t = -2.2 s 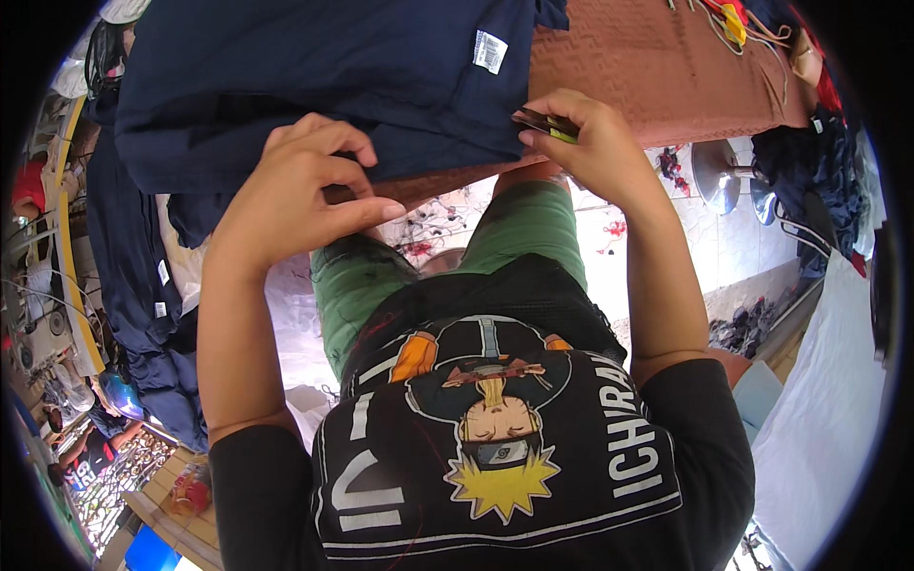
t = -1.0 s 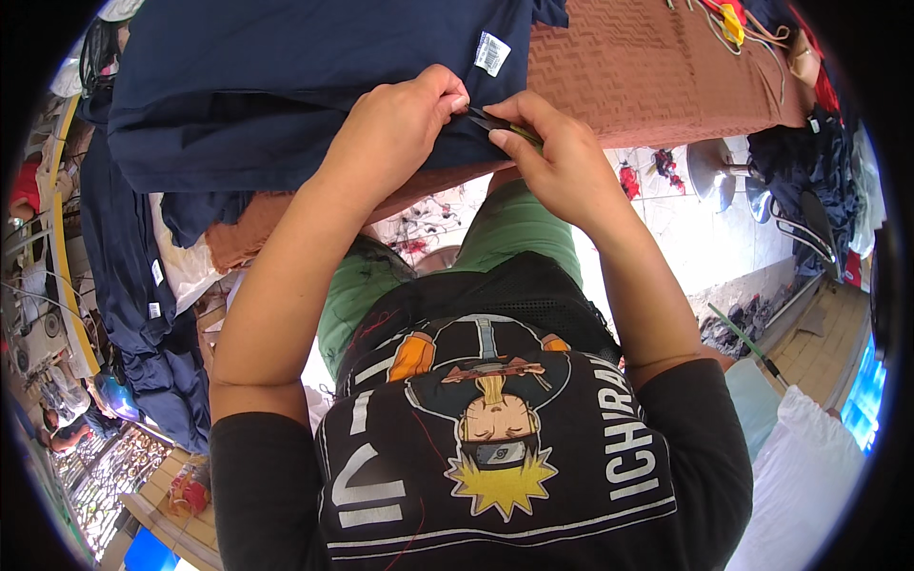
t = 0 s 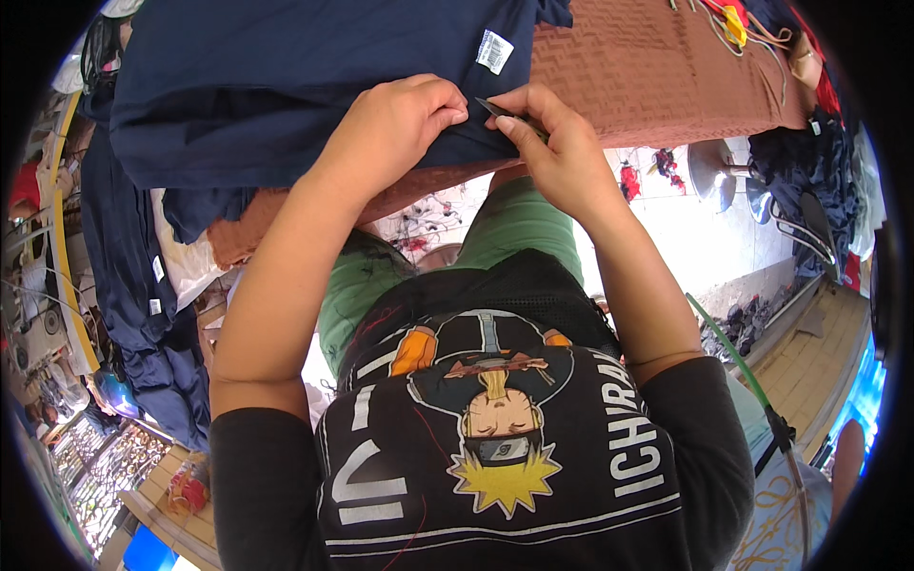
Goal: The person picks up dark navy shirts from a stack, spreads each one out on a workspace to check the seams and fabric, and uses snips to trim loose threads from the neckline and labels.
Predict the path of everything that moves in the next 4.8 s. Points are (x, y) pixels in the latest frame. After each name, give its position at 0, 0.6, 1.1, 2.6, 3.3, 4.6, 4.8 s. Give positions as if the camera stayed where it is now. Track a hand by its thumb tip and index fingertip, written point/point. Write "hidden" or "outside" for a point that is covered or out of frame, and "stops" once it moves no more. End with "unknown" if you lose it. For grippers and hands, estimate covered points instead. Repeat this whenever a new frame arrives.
dark navy shirt: (328, 83) (322, 83) (337, 38) (317, 83) (321, 90) (321, 77) (321, 69)
thread snips: (511, 117) (484, 118) (470, 95) (494, 115) (504, 99) (538, 106) (541, 104)
left hand: (456, 113)/(453, 105) (447, 100)/(442, 99) (439, 125)/(428, 91) (434, 119)/(427, 104) (407, 183)/(387, 163) (461, 115)/(452, 108) (455, 76)/(446, 76)
right hand: (500, 123)/(498, 110) (485, 127)/(484, 110) (475, 107)/(475, 84) (490, 121)/(483, 106) (502, 114)/(500, 89) (505, 101)/(517, 105) (510, 101)/(524, 103)

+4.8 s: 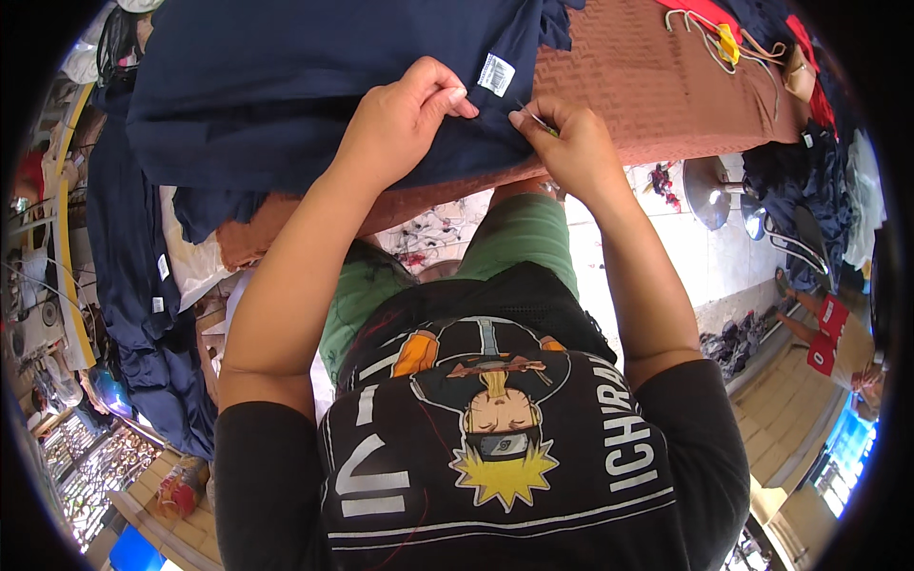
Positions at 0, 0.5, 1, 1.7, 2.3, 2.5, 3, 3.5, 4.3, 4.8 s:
dark navy shirt: (336, 83) (336, 85) (336, 88) (337, 78) outside outside (336, 79) (331, 85) (330, 114) (318, 100)
thread snips: (540, 123) (517, 117) (511, 116) (542, 100) (499, 110) (490, 110) (515, 117) (505, 119) (518, 114) (564, 91)
left hand: (460, 95)/(452, 94) (459, 92)/(457, 94) (455, 86)/(458, 89) (397, 162)/(400, 164) (456, 111)/(456, 101) (454, 106)/(453, 99) (461, 101)/(461, 95) (462, 105)/(461, 97) (364, 246)/(360, 236) (359, 191)/(349, 167)
right hand: (511, 120)/(524, 122) (510, 124)/(511, 107) (502, 122)/(503, 106) (529, 108)/(531, 88) (496, 122)/(499, 105) (494, 122)/(496, 104) (506, 123)/(503, 109) (500, 125)/(499, 112) (492, 121)/(508, 101) (528, 88)/(544, 95)

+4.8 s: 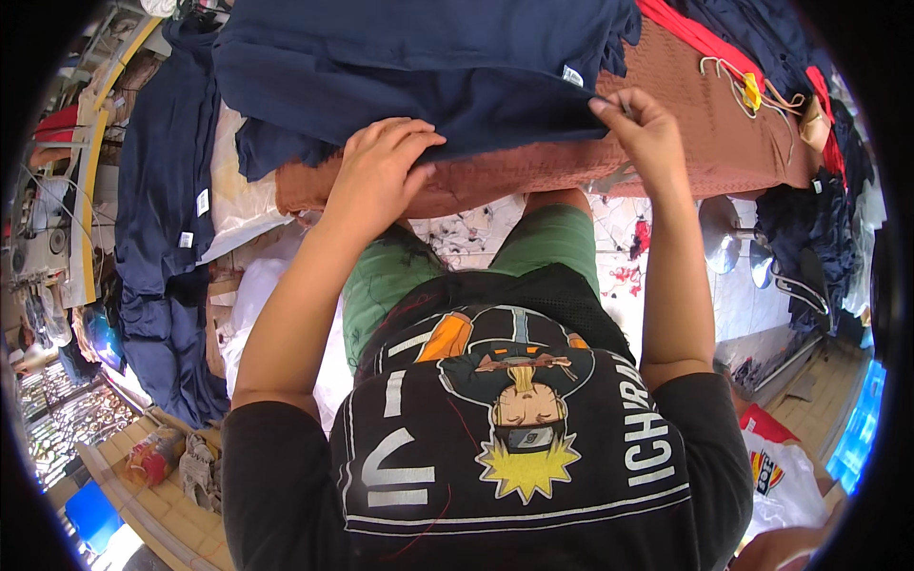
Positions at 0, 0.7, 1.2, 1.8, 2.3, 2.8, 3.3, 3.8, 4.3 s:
dark navy shirt: (414, 71) outside outside (419, 32) (429, 30) (440, 42) (441, 61) stops
thread snips: (620, 110) (642, 171) (646, 75) (640, 16) (590, 92) (615, 98) (602, 98) (646, 116) (607, 125)
left hand: (433, 159)/(428, 137) (506, 131)/(560, 75) (221, 88)/(226, 60) (201, 131)/(202, 120) (505, 62)/(527, 44) (530, 68)/(529, 72) (496, 202)/(497, 188) (520, 100)/(552, 83) (553, 126)/(568, 106)
right hand: (592, 102)/(602, 112) (597, 204)/(616, 176) outside (622, 26)/(625, 19) (567, 104)/(571, 88) (561, 92)/(572, 104) (564, 89)/(566, 112) (601, 105)/(598, 116) (577, 121)/(580, 118)

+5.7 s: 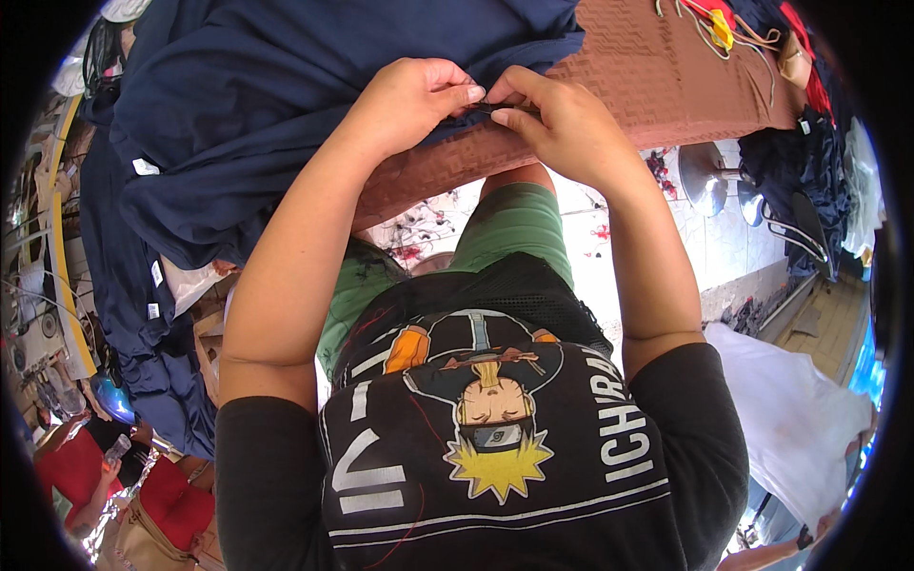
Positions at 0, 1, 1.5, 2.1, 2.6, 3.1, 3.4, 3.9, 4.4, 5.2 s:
thread snips: (514, 107) (502, 116) (512, 95) (512, 98) (498, 101) (494, 90) (482, 114) (467, 147) (468, 130) (490, 97)
left hand: (477, 93)/(470, 98) (459, 110)/(471, 83) (468, 84)/(459, 82) (465, 80)/(457, 89) (464, 77)/(459, 89) (415, 149)/(402, 122) (415, 144)/(404, 130) (413, 166)/(413, 150) (409, 177)/(411, 161) (379, 86)/(403, 89)
right hand: (501, 114)/(503, 100) (484, 116)/(476, 99) (486, 96)/(492, 78) (503, 108)/(510, 89) (487, 107)/(493, 91) (488, 98)/(486, 79) (471, 117)/(470, 104) (471, 156)/(464, 134) (465, 144)/(462, 124) (473, 108)/(484, 80)

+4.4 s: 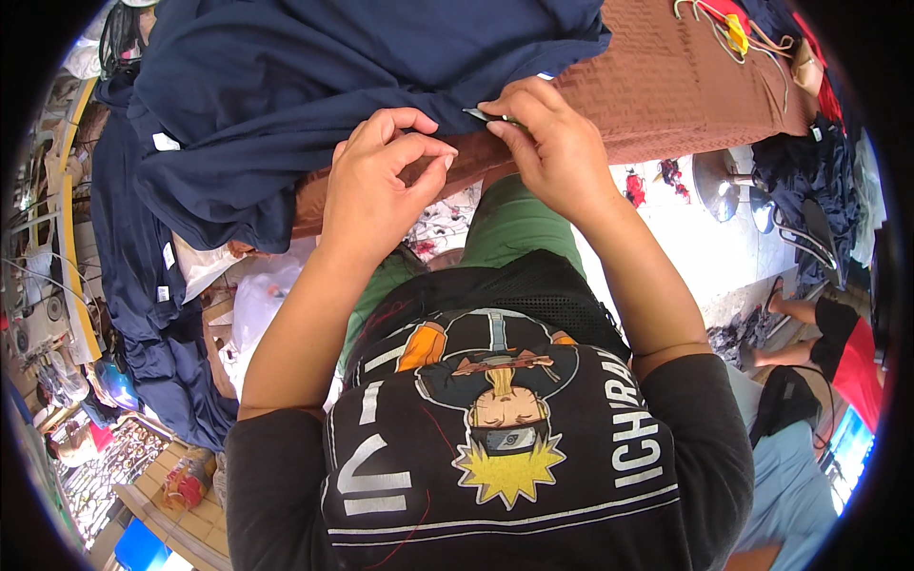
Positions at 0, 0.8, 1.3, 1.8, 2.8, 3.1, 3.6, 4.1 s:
dark navy shirt: (336, 83) (338, 64) (336, 100) (334, 112) (344, 68) (349, 44) (349, 38) outside
thread snips: (496, 118) (520, 86) (580, 77) (590, 98) (646, 81) (540, 78) (535, 78) (673, 54)
left hand: (436, 162)/(438, 147) (411, 70)/(435, 74) (371, 225)/(347, 217) (392, 247)/(381, 242) (458, 104)/(466, 82) (437, 78)/(434, 54) (436, 78)/(440, 73) (585, 28)/outside
right hand: (492, 132)/(491, 113) (503, 96)/(514, 69) (551, 81)/(563, 53) (562, 98)/(576, 68) (601, 81)/(594, 45) (497, 82)/(496, 61) (493, 74)/(501, 81) (632, 39)/(616, 42)

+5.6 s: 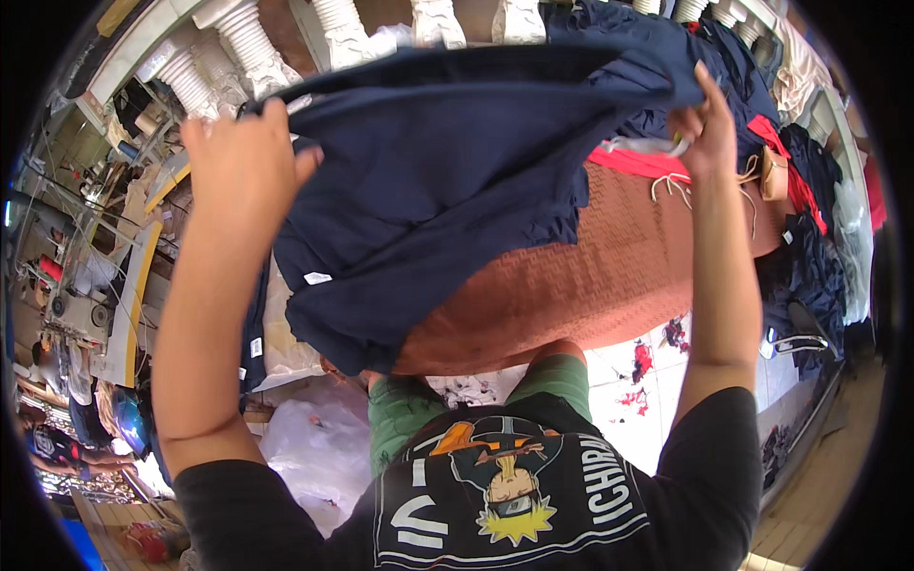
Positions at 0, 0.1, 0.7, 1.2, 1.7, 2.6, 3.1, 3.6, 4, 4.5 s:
dark navy shirt: (436, 171) (446, 186) (454, 255) (443, 245) (436, 256) (423, 262) (434, 275) (431, 264) stops
thread snips: (680, 140) (681, 165) (647, 242) (524, 273) (546, 247) (537, 289) (545, 279) (574, 270) (577, 248) (534, 307)
left hand: (299, 134)/(265, 98) (325, 188)/(288, 137) (466, 331)/(470, 302) (480, 263)/(476, 254) (500, 302)/(497, 303) (484, 246)/(494, 243) (414, 370)/(424, 358) (474, 312)/(492, 288) (475, 307)/(489, 283) (484, 290)/(494, 287)
right hand: (704, 56)/(698, 74) (698, 96)/(688, 111) (607, 246)/(609, 243) (512, 275)/(515, 252) (511, 260)/(532, 260) (533, 294)/(535, 280) (539, 292)/(541, 269) (544, 283)/(542, 267) (552, 258)/(552, 244) (517, 304)/(517, 287)

